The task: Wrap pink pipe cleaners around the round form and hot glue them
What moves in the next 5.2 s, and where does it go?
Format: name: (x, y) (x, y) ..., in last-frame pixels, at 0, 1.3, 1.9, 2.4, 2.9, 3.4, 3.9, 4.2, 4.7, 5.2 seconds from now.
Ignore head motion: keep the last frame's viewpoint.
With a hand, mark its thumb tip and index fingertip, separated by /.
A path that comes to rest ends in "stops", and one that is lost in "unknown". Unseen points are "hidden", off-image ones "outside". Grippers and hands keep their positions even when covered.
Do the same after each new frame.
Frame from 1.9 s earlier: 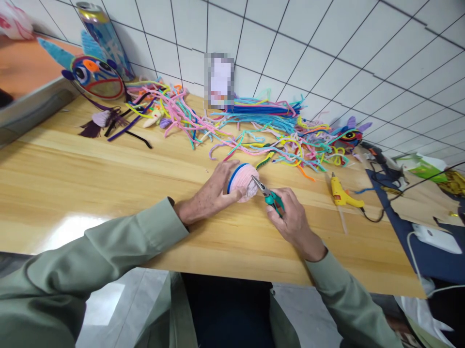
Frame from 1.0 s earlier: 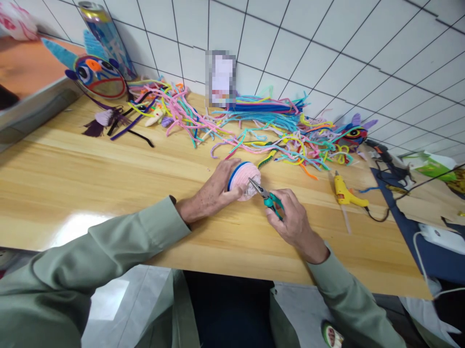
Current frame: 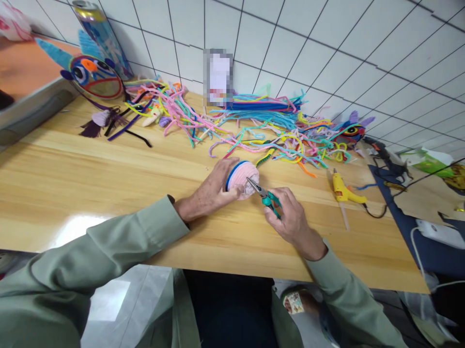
teal-handled pliers: (267, 198) (266, 197) (267, 198) (266, 199) (278, 191) (287, 190) stops
left hand: (241, 188)/(244, 162) (241, 188)/(242, 162) (242, 190)/(243, 161) (241, 193)/(256, 177) (238, 188)/(248, 170) (238, 188)/(248, 170) (239, 186)/(248, 165) stops
right hand: (267, 206)/(263, 193) (267, 206)/(263, 193) (266, 206)/(263, 193) (264, 207)/(261, 194) (275, 199)/(275, 188) (276, 194)/(284, 182) (239, 187)/(242, 161) stops

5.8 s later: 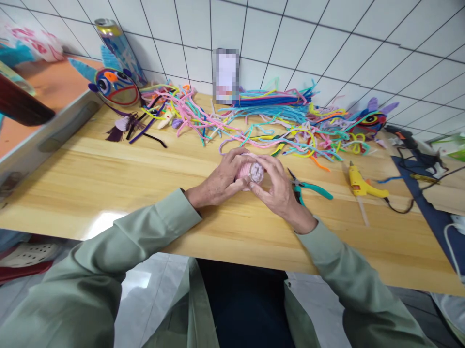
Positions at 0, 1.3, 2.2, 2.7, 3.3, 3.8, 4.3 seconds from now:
yellow hot glue gun: (360, 184) (359, 182) (357, 162) (301, 183) stops
right hand: (250, 181)/(251, 156) (370, 192)/(360, 178) (340, 173)/(340, 168) (295, 192)/(293, 194) (293, 194)/(291, 196) (291, 194)/(292, 200) (291, 194)/(292, 199)

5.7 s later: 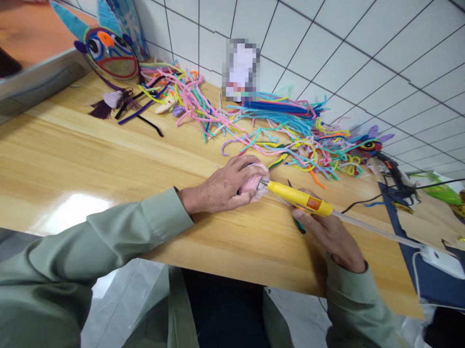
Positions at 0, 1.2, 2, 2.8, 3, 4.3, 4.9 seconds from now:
yellow hot glue gun: (299, 198) (300, 200) (297, 200) (295, 204) (293, 206) (297, 195) (298, 194)
right hand: (292, 208)/(286, 209) (292, 210)/(285, 211) (290, 211)/(282, 212) (289, 215)/(283, 216) (288, 217)/(283, 218) (287, 208)/(279, 203) (288, 207)/(279, 203)

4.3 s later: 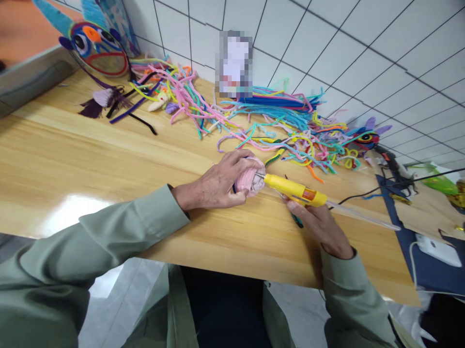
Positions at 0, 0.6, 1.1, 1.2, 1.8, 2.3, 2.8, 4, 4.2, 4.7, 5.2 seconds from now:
yellow hot glue gun: (294, 189) (295, 189) (293, 191) (296, 189) (293, 192) (291, 197) (289, 198) (351, 196) stops
left hand: (243, 192)/(266, 170) (243, 192)/(265, 170) (244, 192)/(265, 170) (244, 192)/(265, 170) (246, 192)/(263, 169) (250, 192)/(263, 169) (249, 191)/(261, 169) (247, 186)/(261, 170) (249, 187)/(262, 169) stops
right hand: (285, 203)/(277, 199) (286, 202)/(277, 198) (284, 203)/(277, 200) (285, 202)/(277, 198) (284, 205)/(276, 202) (286, 210)/(277, 209) (284, 211)/(278, 213) (343, 199)/(343, 195) (345, 200)/(349, 191) (259, 197)/(264, 172) (255, 193)/(259, 171)

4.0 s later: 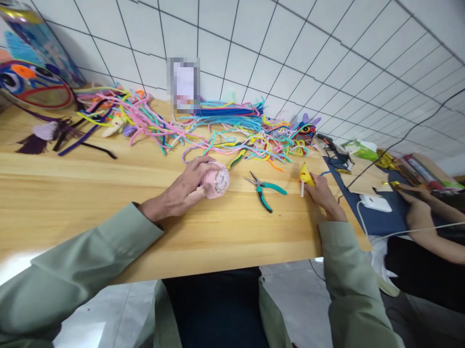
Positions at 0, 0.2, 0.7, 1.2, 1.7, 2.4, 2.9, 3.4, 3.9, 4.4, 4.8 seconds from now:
right hand: (302, 181)/(302, 178) (304, 181)/(305, 173) (226, 194)/(226, 171) (223, 192)/(222, 172) (222, 193)/(221, 169) (221, 195)/(219, 167) (221, 194)/(219, 167) (223, 198)/(221, 171) (224, 198)/(221, 170) (221, 199)/(221, 169) (220, 199)/(221, 168)

